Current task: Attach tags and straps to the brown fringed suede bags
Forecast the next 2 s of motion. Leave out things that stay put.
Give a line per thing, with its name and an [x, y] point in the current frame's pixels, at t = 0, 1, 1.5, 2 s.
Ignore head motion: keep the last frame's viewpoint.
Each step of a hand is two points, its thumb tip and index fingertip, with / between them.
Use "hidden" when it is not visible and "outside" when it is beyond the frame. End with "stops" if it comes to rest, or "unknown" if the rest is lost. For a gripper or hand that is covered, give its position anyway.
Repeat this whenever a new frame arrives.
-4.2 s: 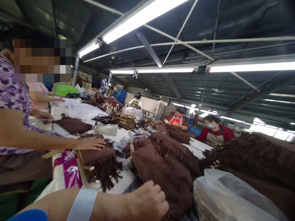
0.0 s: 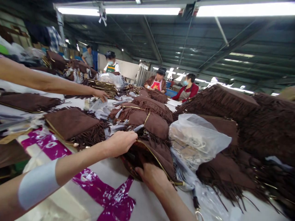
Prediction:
brown fringed suede bag: [152, 160] [142, 155] [135, 152] [135, 152]
small clear plastic bag: [217, 206] [217, 206] outside outside
right hand: [142, 169]/[142, 158] outside unknown

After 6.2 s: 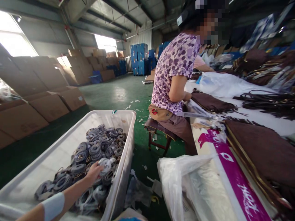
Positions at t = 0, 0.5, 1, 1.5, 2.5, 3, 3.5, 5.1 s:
coiled plastic-wrapped strap with gold clasps: [105, 166] [221, 177] hidden hidden hidden hidden hidden hidden
left hand: [105, 167]/[106, 165] [201, 184]/[198, 157] unknown

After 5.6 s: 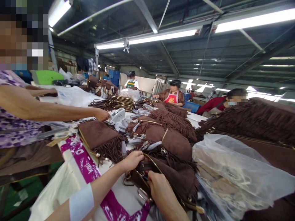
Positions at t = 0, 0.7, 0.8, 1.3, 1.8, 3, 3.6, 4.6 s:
brown fringed suede bag: [168, 175] [168, 175] [169, 175] [170, 175] [170, 176] [172, 178] [180, 180] [174, 173]
coiled plastic-wrapped strap with gold clasps: [145, 198] [144, 194] [144, 194] [144, 194] [142, 195] [146, 201] [156, 205] [156, 205]
left hand: [145, 157]/[144, 160] [146, 157]/[144, 159] [146, 157]/[144, 159] [147, 155]/[144, 160] [144, 159]/[144, 159] [142, 171]/[144, 174] [148, 168]/[148, 176] [148, 171]/[143, 177]
right hand: [152, 181]/[147, 184] [153, 180]/[147, 184] [153, 180]/[148, 184] [150, 177]/[147, 183] [145, 173]/[144, 174] [145, 173]/[144, 178] [153, 163]/[151, 165] [153, 166]/[151, 173]

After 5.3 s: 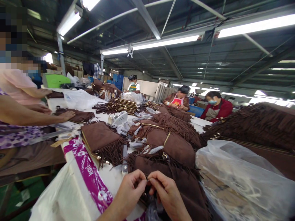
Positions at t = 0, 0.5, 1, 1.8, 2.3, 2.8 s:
brown fringed suede bag: [173, 178] [173, 178] [173, 179] [170, 183] [168, 186] [155, 178]
coiled plastic-wrapped strap with gold clasps: [153, 210] [153, 210] [153, 210] [153, 210] [161, 217] hidden
left hand: [146, 181]/[145, 188] [145, 181]/[144, 187] [145, 181]/[144, 187] [145, 182]/[144, 188] [135, 181]/[148, 181] [126, 196]/[142, 199]
right hand: [148, 178]/[147, 186] [148, 179]/[147, 187] [147, 178]/[147, 187] [148, 180]/[148, 191] outside/[154, 210] outside/[160, 218]

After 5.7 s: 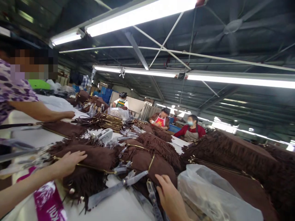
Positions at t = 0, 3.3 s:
brown fringed suede bag: [152, 166] outside
left hand: [71, 167]/[88, 159] outside

